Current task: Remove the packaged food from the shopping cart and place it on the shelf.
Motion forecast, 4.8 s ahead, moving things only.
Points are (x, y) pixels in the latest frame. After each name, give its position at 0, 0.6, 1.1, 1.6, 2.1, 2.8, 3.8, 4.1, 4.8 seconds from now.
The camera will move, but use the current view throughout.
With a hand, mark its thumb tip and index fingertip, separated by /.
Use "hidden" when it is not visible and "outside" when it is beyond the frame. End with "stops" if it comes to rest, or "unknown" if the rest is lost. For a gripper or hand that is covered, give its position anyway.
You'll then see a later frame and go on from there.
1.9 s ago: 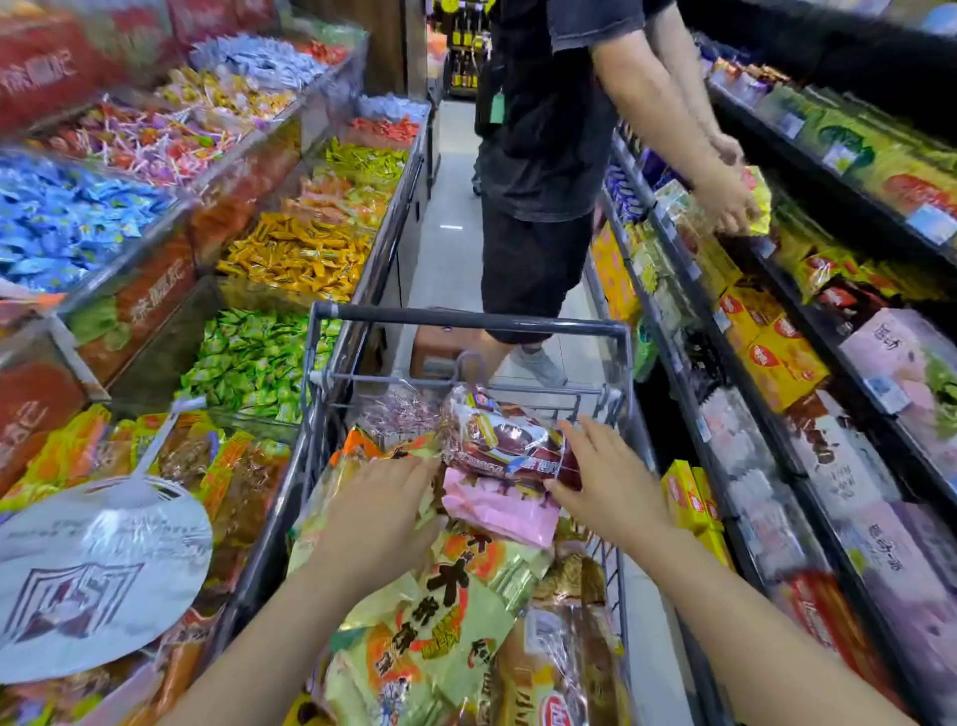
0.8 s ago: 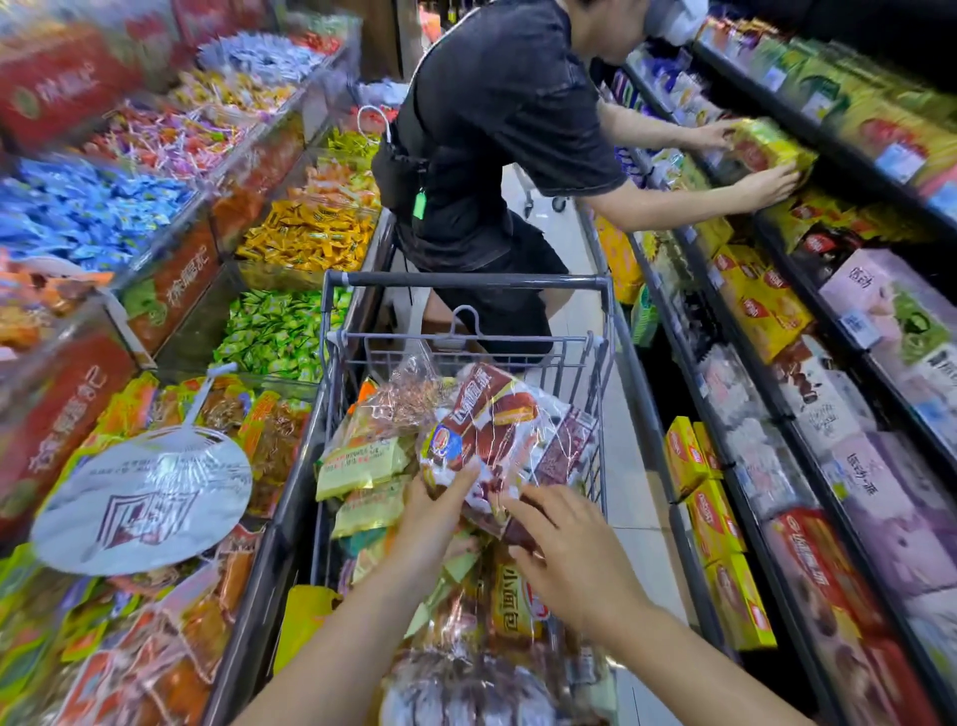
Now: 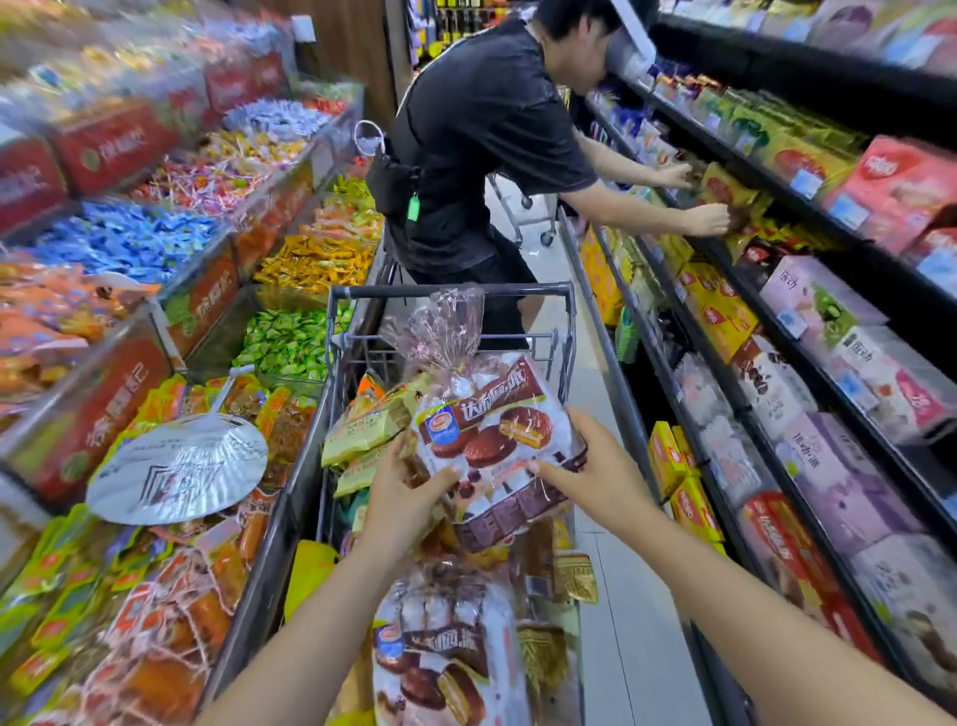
white and brown chocolate pie bag: (490, 446) (944, 593) hidden hidden hidden hidden hidden hidden hidden
left hand: (459, 463)/(411, 426) (840, 578)/(796, 475) unknown
right hand: (527, 461)/(544, 411) outside unknown

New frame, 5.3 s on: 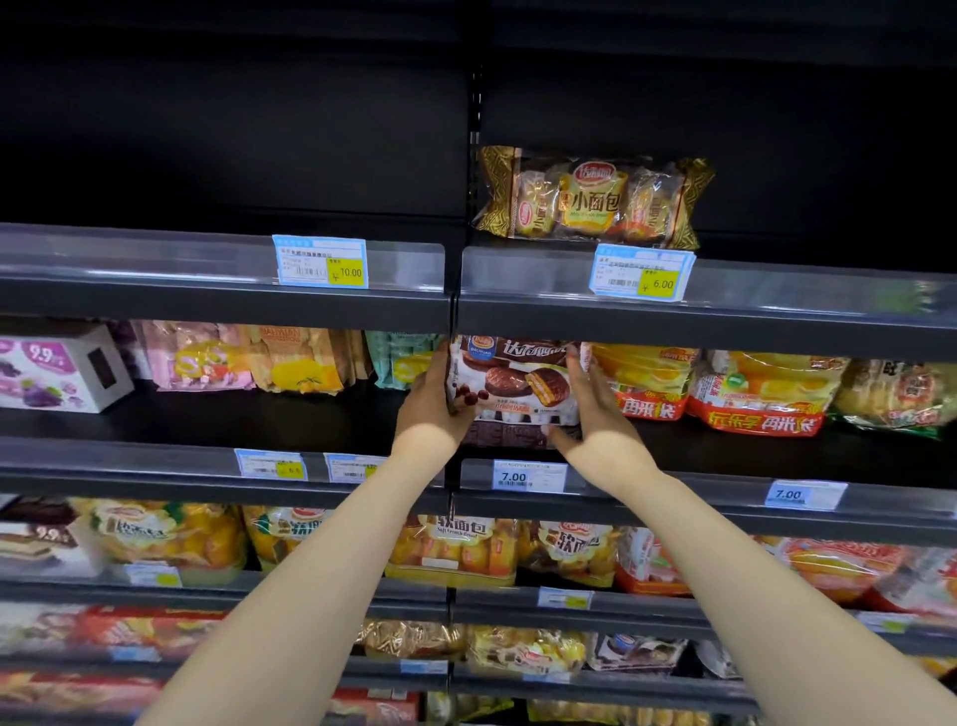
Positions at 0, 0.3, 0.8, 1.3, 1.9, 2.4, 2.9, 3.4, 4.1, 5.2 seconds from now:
left hand: (473, 400)/(444, 343) (459, 433)/(430, 392) (429, 704)/(371, 648) unknown
right hand: (548, 425)/(568, 346) (560, 449)/(570, 386) (520, 656)/(481, 573) outside unknown

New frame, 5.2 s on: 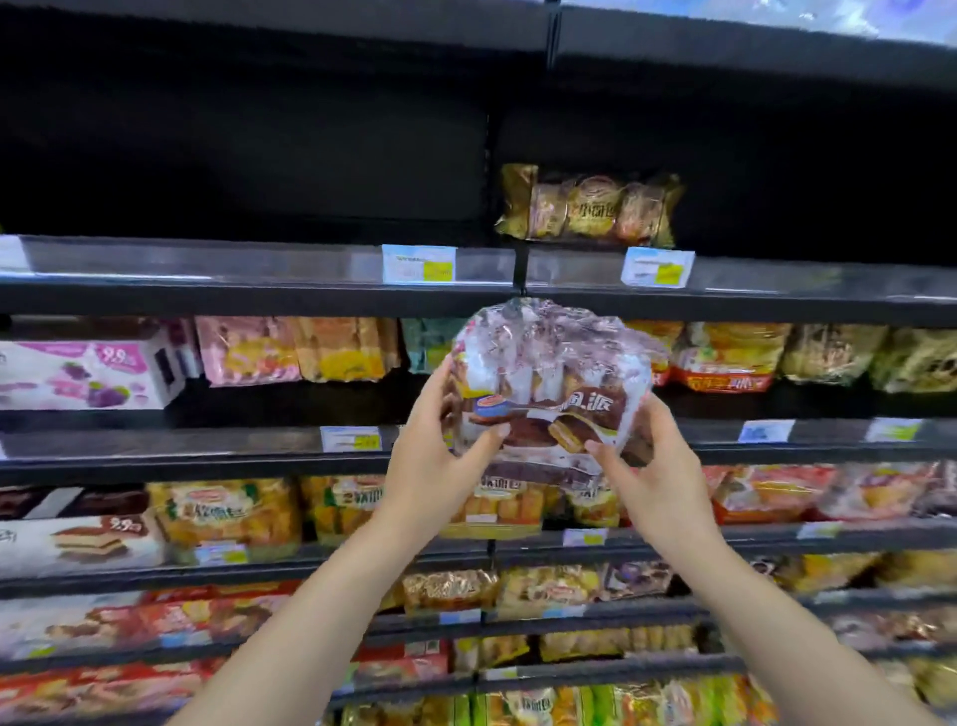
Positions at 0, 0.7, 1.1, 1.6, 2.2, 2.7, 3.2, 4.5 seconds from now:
white and brown chocolate pie bag: (546, 404) (568, 359) (561, 370) (554, 376) (544, 373) (541, 363) stops
left hand: (504, 424)/(455, 350) (519, 390)/(495, 339) (515, 400)/(505, 361) (513, 361)/(486, 340) (510, 358)/(487, 337) (486, 471)/(456, 437) outside unknown
right hand: (587, 439)/(618, 393) (594, 395)/(610, 367) (595, 398)/(604, 368) (595, 368)/(606, 345) (592, 374)/(610, 343) (528, 459)/(506, 425) outside unknown

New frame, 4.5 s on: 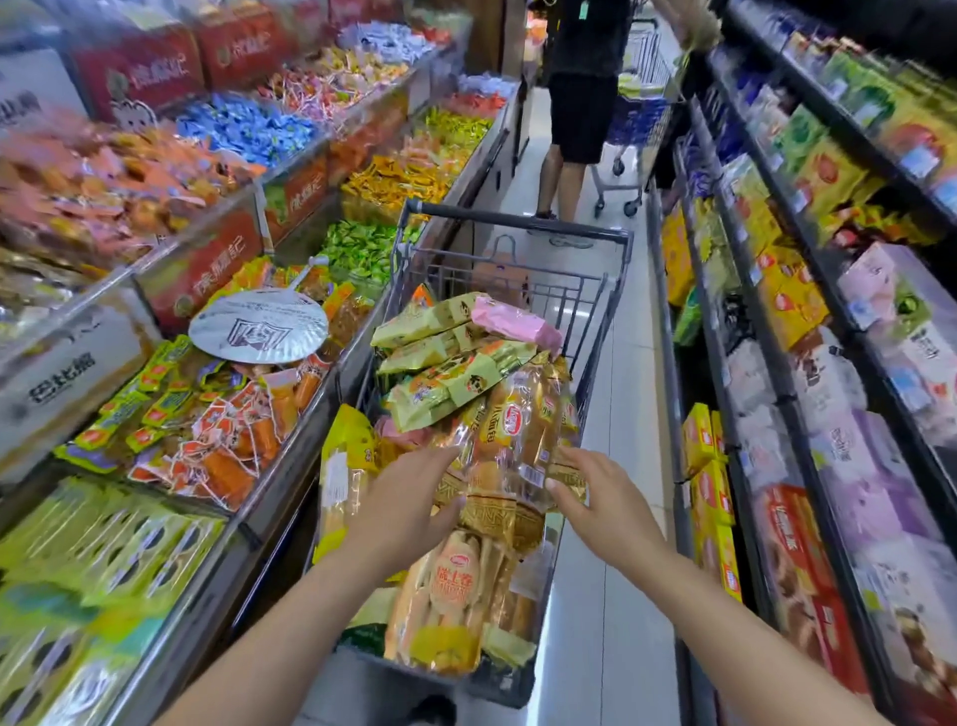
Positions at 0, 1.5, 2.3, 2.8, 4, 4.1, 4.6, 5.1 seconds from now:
gold-edged mini bread pack: (516, 439) (528, 491) outside hidden hidden hidden hidden hidden
left hand: (470, 488)/(463, 435) (517, 435)/(511, 415) outside unknown
right hand: (550, 477)/(554, 439) (538, 544)/(565, 496) unknown

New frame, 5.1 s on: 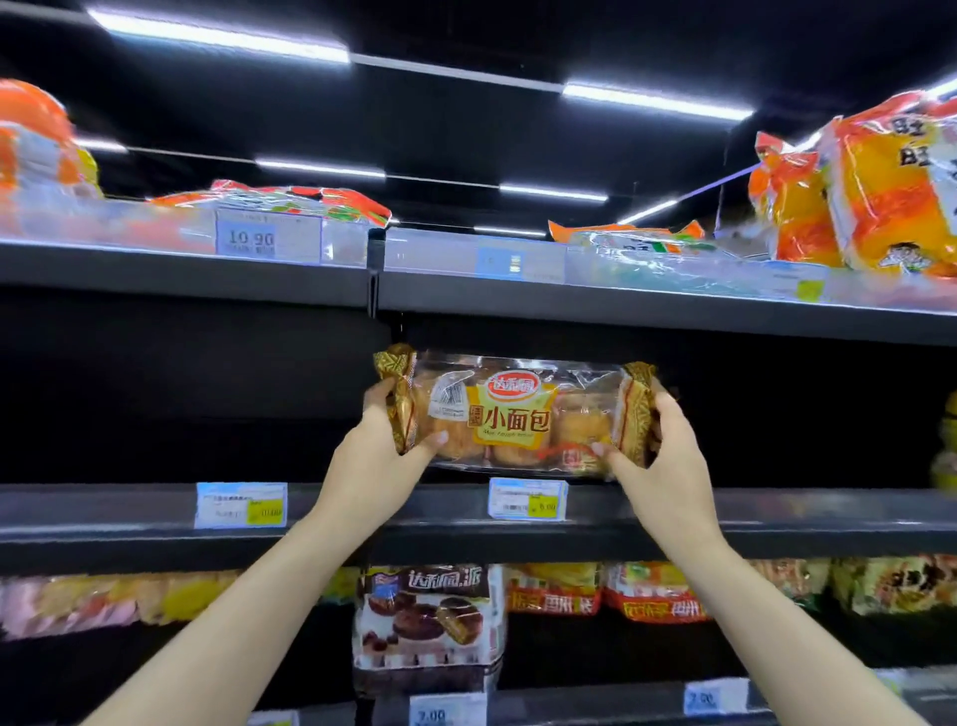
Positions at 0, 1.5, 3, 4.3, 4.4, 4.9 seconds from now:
left hand: (443, 428)/(393, 375) (454, 450)/(451, 413) unknown
right hand: (593, 444)/(646, 379) (549, 447)/(556, 434) unknown

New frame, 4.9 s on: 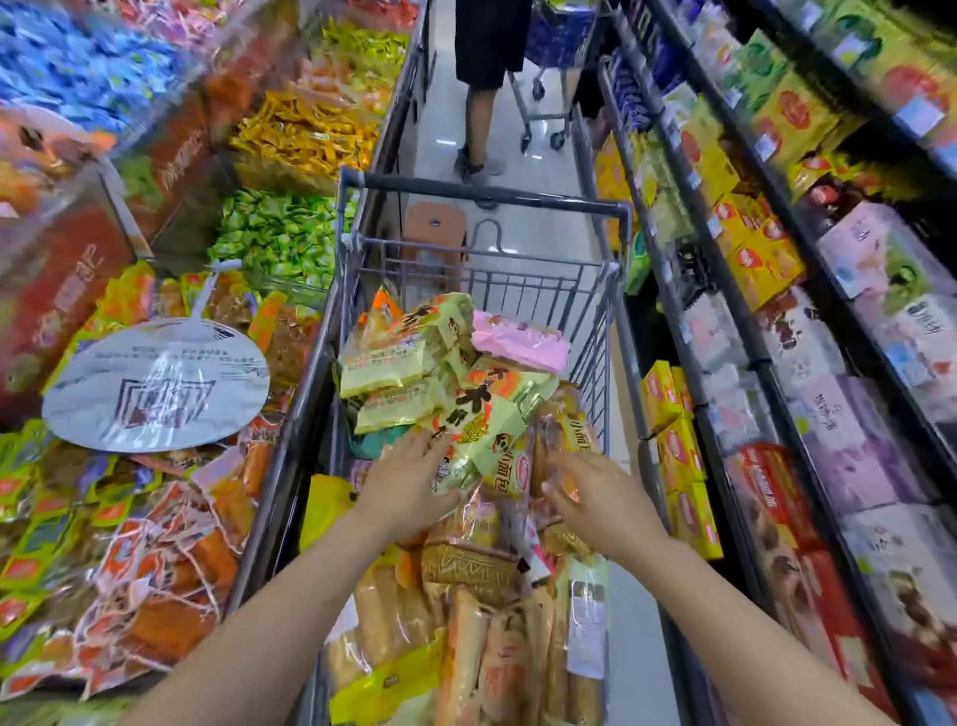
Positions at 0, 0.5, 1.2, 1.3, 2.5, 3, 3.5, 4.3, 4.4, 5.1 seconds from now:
light green rice cracker pack: (487, 422) (481, 440) (528, 519) (563, 522) hidden hidden hidden hidden hidden hidden
left hand: (465, 486)/(450, 423) (469, 533)/(471, 467) (510, 528)/(504, 491) (536, 532)/(521, 478) unknown
right hand: (545, 480)/(547, 462) (479, 461)/(531, 433) (543, 547)/(575, 490) (580, 558)/(612, 493) unknown

